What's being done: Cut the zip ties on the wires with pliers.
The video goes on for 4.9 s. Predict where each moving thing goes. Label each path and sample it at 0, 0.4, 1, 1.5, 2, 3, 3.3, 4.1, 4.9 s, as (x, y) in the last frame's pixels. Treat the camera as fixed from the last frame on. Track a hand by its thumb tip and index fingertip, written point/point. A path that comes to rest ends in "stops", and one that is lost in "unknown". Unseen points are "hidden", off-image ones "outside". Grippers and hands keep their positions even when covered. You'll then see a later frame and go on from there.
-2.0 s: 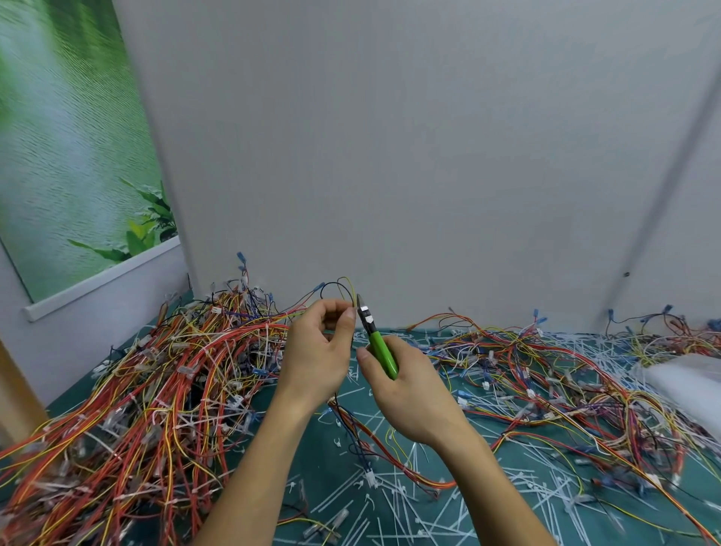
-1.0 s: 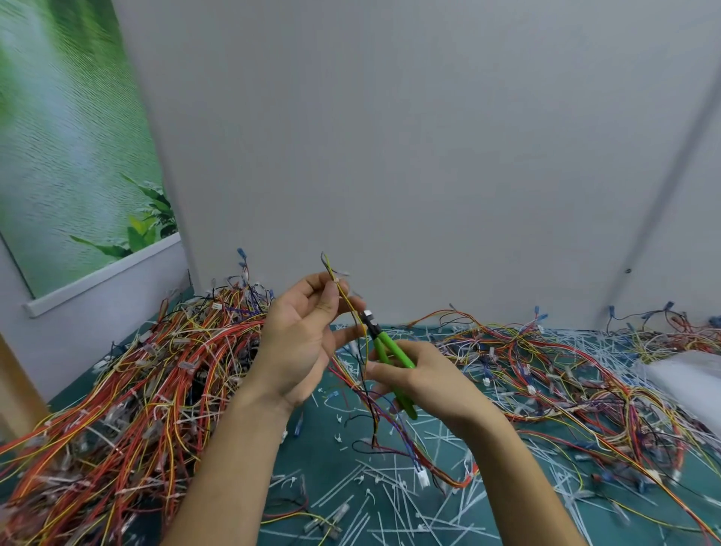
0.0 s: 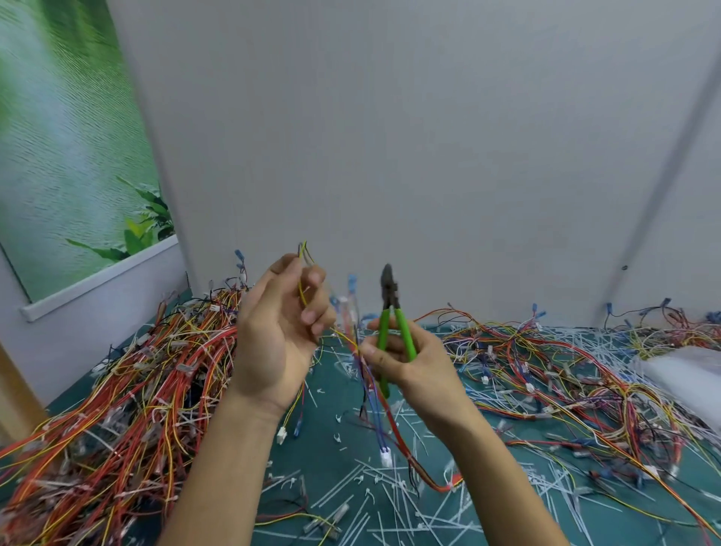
green-handled cutting pliers: (393, 319) (436, 293) (412, 303) (398, 308) (392, 315) (455, 289) (472, 285) (441, 290) (421, 297)
multicolored wire harness with connectors: (362, 358) (392, 339) (381, 342) (379, 342) (375, 343) (402, 330) (414, 320) (392, 328) (383, 337)
left hand: (305, 266)/(306, 273) (397, 324)/(392, 325) (385, 337)/(387, 335) (387, 337)/(386, 339) (383, 336)/(386, 333) (336, 290)/(348, 288) (254, 263)/(283, 276) (366, 344)/(395, 318) (392, 331)/(403, 325)
right hand: (360, 350)/(365, 329) (397, 321)/(407, 299) (385, 331)/(394, 314) (388, 339)/(387, 315) (387, 345)/(379, 318) (420, 311)/(430, 296) (434, 305)/(447, 293) (408, 313)/(415, 297) (393, 328)/(400, 311)

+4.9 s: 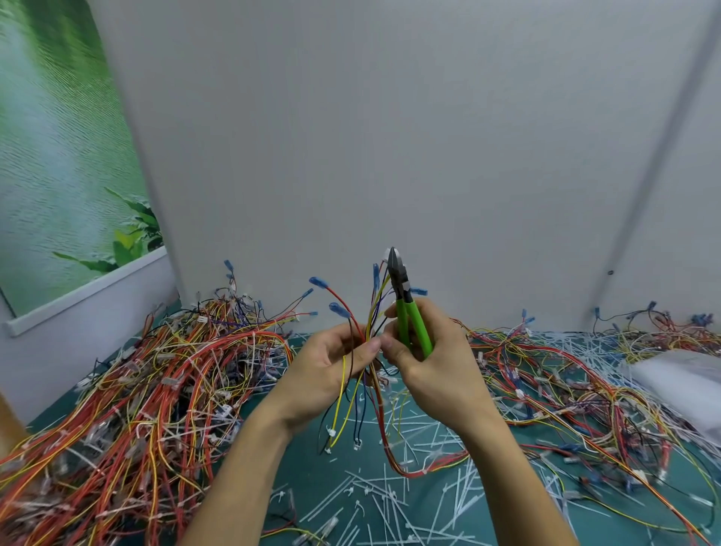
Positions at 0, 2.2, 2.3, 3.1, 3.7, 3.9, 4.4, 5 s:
green-handled cutting pliers: (407, 306) (397, 337) (397, 337) (380, 338) (380, 344) (376, 340) stops
multicolored wire harness with connectors: (370, 347) (329, 314) (331, 315) (332, 315) (349, 323) (345, 323) stops
left hand: (378, 340)/(389, 334) (320, 300)/(326, 306) (324, 298)/(331, 304) (327, 297)/(336, 296) (347, 309)/(348, 302) (343, 301)/(344, 298) (342, 301)/(345, 300) (339, 305)/(351, 315)
right hand: (379, 338)/(385, 320) (396, 357)/(387, 342) (393, 356)/(386, 342) (379, 351)/(371, 355) (365, 362)/(367, 373) (361, 347)/(379, 372) (356, 352)/(374, 376) (357, 348)/(372, 372)

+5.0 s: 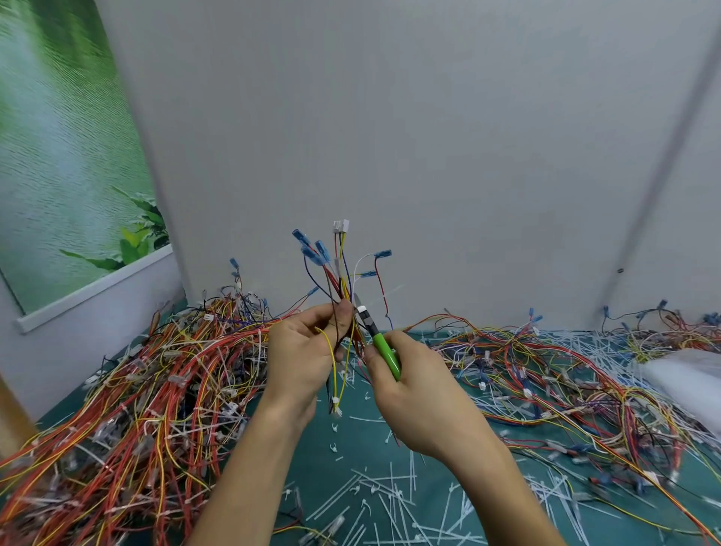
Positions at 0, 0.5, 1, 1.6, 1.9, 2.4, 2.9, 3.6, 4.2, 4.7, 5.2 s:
green-handled cutting pliers: (380, 340) (378, 339) (375, 340) (367, 347) (367, 340) (373, 338) (376, 339) (372, 341) (376, 342) (374, 337) (378, 335)
multicolored wire harness with connectors: (347, 322) (347, 321) (345, 321) (333, 328) (336, 319) (340, 318) (344, 318) (339, 319) (343, 319) stops
left hand: (346, 303)/(357, 313) (349, 302)/(356, 310) (348, 301)/(356, 311) (328, 306)/(353, 290) (335, 304)/(341, 291) (339, 303)/(350, 294) (346, 301)/(354, 297) (342, 297)/(349, 295) (346, 302)/(352, 300) (348, 303)/(352, 296) (367, 322)/(354, 293)

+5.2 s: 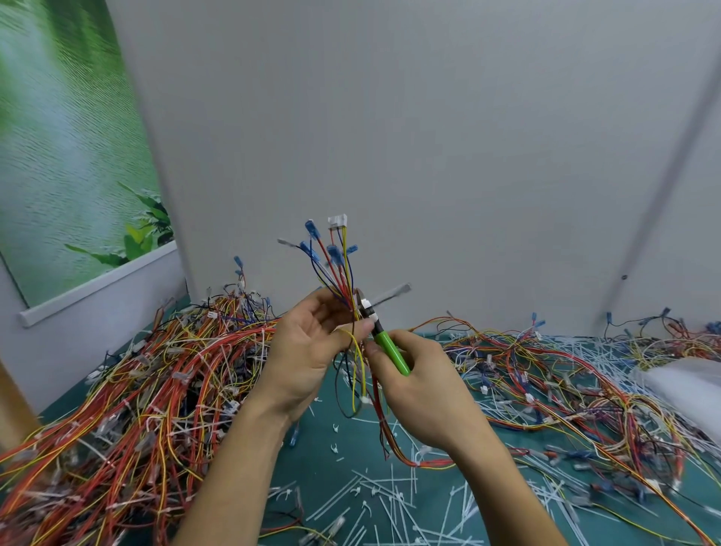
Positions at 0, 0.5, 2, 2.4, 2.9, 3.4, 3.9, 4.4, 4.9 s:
left hand: (373, 324)/(360, 294) (356, 307)/(353, 293) stops

